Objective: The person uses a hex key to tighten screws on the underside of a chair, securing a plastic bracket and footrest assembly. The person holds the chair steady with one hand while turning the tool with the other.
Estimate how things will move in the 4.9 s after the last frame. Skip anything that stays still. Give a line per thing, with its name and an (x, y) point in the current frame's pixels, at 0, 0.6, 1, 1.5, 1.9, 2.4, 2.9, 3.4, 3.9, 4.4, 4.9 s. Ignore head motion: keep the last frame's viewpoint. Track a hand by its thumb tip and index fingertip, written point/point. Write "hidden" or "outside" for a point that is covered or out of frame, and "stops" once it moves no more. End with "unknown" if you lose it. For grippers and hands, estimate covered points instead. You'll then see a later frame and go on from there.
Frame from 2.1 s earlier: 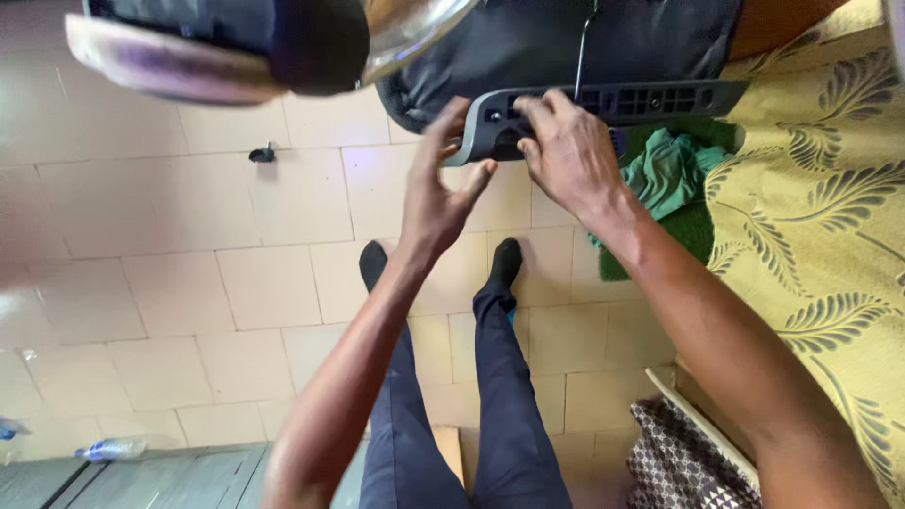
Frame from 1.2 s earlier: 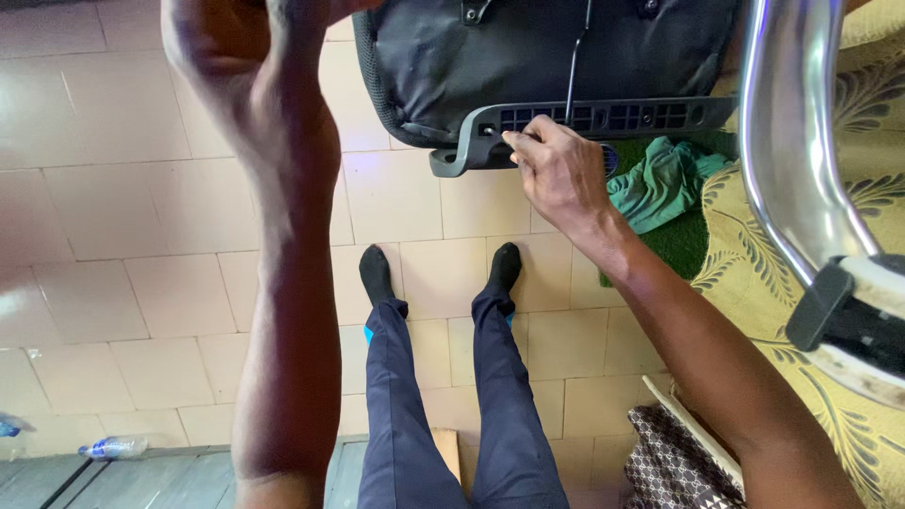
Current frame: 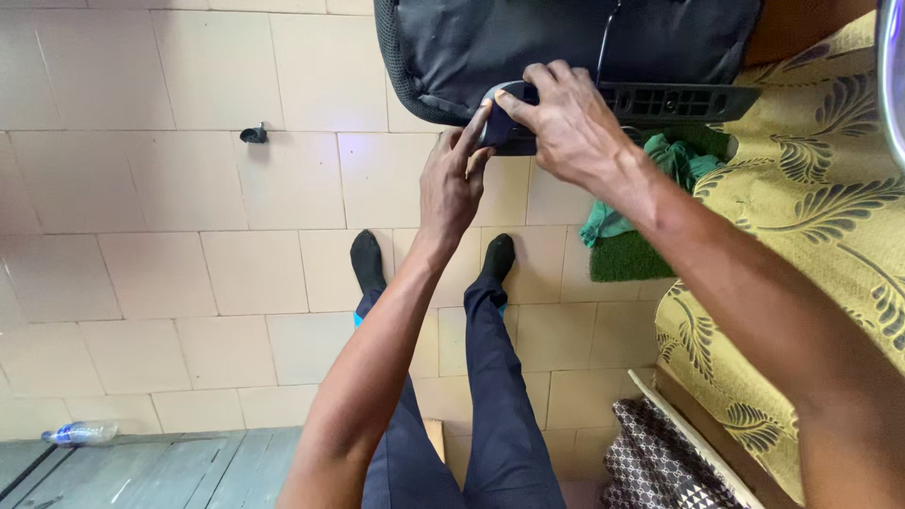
metal hex key: hidden (530, 91) (533, 87) (498, 85) (491, 89) (477, 113) (484, 121) (496, 130) (506, 115) stops
left hand: (490, 155)/(486, 103) (492, 155)/(487, 105) (492, 160)/(486, 109) (492, 164)/(484, 114) (490, 164)/(482, 116) (486, 161)/(458, 113) (484, 167)/(461, 117) (474, 165)/(472, 157) (470, 167)/(469, 138) (474, 171)/(469, 130) (475, 170)/(473, 130)
right hand: (548, 129)/(502, 96) (544, 94)/(555, 42) (507, 104)/(544, 72) (498, 100)/(492, 74) (505, 118)/(501, 64) (509, 125)/(479, 104) (486, 146)/(496, 141) (475, 135)/(488, 140) (524, 122)/(514, 113) (539, 128)/(515, 109) (541, 97)/(512, 94)

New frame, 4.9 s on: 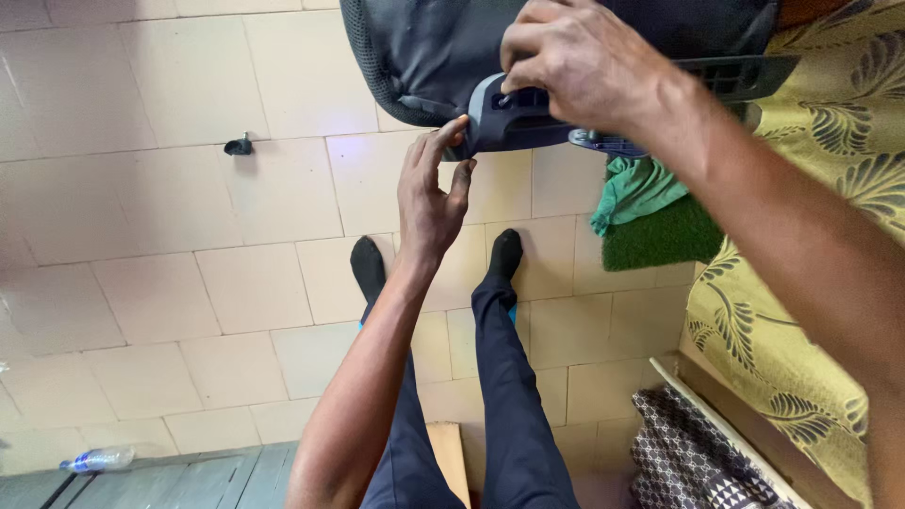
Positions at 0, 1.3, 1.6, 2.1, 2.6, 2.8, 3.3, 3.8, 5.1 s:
metal hex key: (506, 98) (489, 154) (495, 125) (506, 126) (508, 95) (526, 71) (467, 123) (490, 124) (538, 100)
left hand: (470, 166)/(464, 120) (472, 169)/(457, 121) (469, 168)/(454, 119) (471, 167)/(455, 119) (470, 166)/(456, 118) (469, 167)/(455, 121) (470, 167)/(455, 119) (467, 168)/(458, 124) (526, 109)/(496, 105)
right hand: (541, 75)/(507, 73) (490, 136)/(485, 142) (478, 136)/(519, 91) (498, 147)/(511, 122) (539, 69)/(507, 79) (511, 89)/(538, 77) (498, 120)/(467, 128) (471, 147)/(515, 96) (532, 152)/(533, 134)

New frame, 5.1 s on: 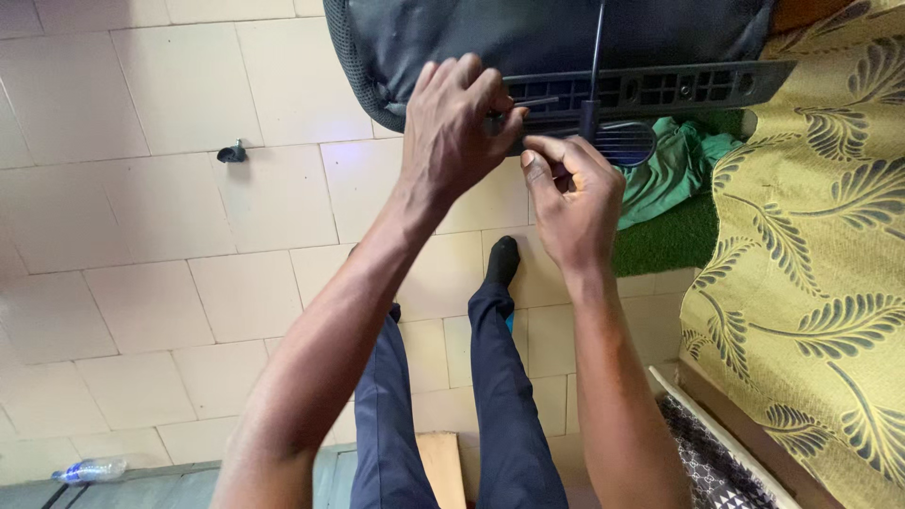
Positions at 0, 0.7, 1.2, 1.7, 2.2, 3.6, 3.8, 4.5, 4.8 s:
metal hex key: (533, 102) (526, 87) (462, 95) (476, 112) (489, 123) (525, 126) (538, 100) (530, 100) (462, 97)
left hand: (521, 111)/(491, 107) (480, 171)/(470, 92) (442, 128)/(453, 63) (463, 118)/(451, 94) (464, 140)/(445, 116) (516, 129)/(505, 114) (516, 119)/(500, 113) (485, 168)/(461, 112) (460, 145)/(439, 80)
right hand: (528, 155)/(528, 136) (492, 111)/(543, 68) (487, 110)/(465, 89) (482, 144)/(483, 127) (475, 128)/(493, 133) (536, 132)/(537, 154) (529, 113)/(553, 101) (495, 109)/(536, 81) (489, 109)/(460, 78)

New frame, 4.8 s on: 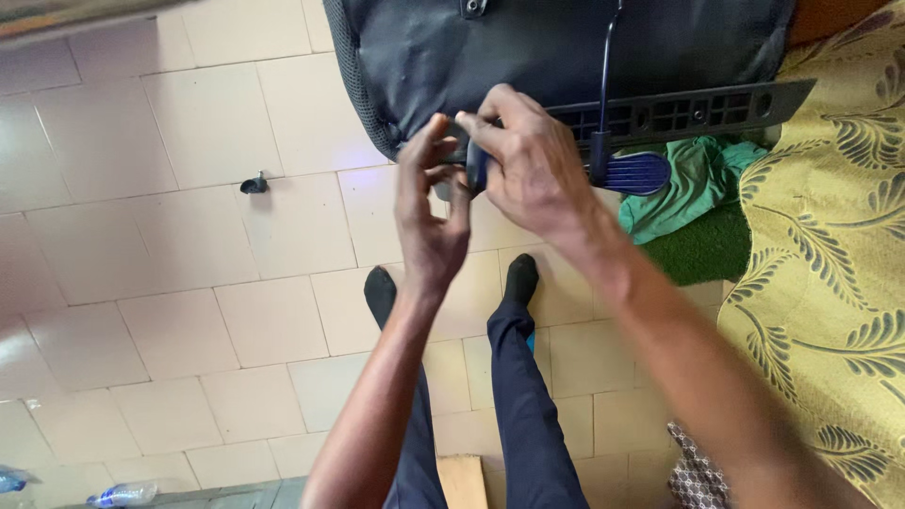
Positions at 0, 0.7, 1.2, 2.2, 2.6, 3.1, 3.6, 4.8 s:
metal hex key: (462, 130) (481, 155) (503, 160) (540, 129) (544, 126) (453, 144) (487, 152) (500, 164)
left hand: (462, 176)/(438, 118) (455, 174)/(450, 155) (501, 250)/(484, 202) (524, 146)/(502, 148) (502, 166)/(488, 161) (458, 165)/(453, 135) (478, 173)/(466, 148) (499, 235)/(488, 188)
right hand: (489, 141)/(459, 113) (489, 178)/(503, 161) (508, 176)/(507, 153) (534, 147)/(555, 124) (510, 135)/(544, 128) (503, 151)/(468, 136) (517, 183)/(518, 170) (486, 187)/(504, 166)

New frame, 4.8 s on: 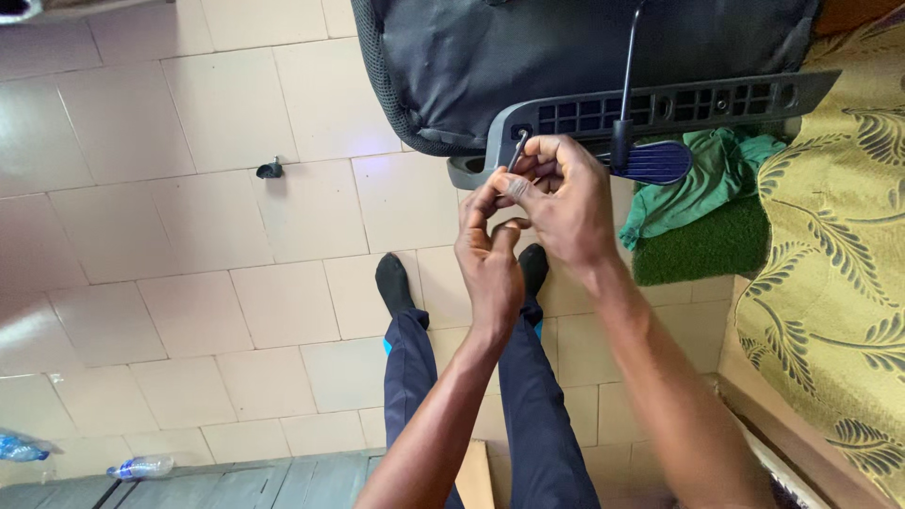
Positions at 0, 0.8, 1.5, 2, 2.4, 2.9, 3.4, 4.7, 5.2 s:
metal hex key: (516, 153) (521, 127) (550, 109) (485, 98) (475, 155) (496, 146) (494, 142) (541, 102) (522, 132)
left hand: (513, 225)/(503, 177) (557, 210)/(560, 171) (532, 126)/(508, 129) (496, 170)/(471, 115) (480, 158)/(469, 121) (477, 166)/(465, 139) (458, 194)/(437, 149) (489, 184)/(477, 138) (492, 182)/(473, 140)
right hand: (501, 176)/(520, 155) (553, 123)/(532, 116) (537, 107)/(565, 112) (502, 109)/(488, 83) (516, 147)/(485, 140) (505, 176)/(519, 156) (461, 149)/(497, 149) (554, 110)/(577, 95) (501, 117)/(475, 79)

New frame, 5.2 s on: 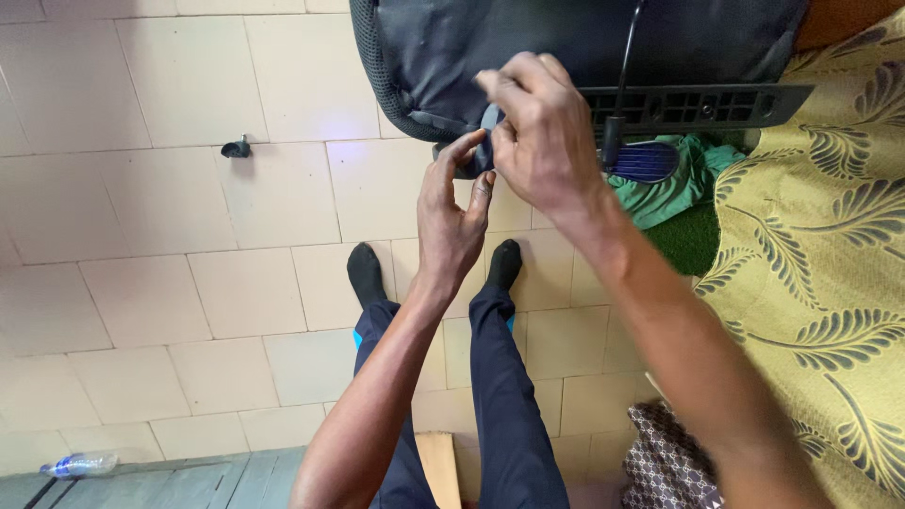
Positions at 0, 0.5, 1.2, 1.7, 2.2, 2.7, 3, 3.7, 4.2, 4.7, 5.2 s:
metal hex key: (528, 127) (509, 155) (522, 116) (553, 110) (490, 162) (504, 139) (528, 132) (552, 90) (521, 162) (529, 145) (537, 88)
right hand: (507, 112)/(485, 71) (526, 146)/(519, 104) (556, 109)/(527, 110) (521, 117)/(552, 128) (531, 140)/(497, 140) (475, 158)/(509, 159) (551, 156)/(539, 132) (522, 93)/(571, 107) (512, 169)/(504, 170) (531, 167)/(533, 126) (551, 72)/(540, 51)

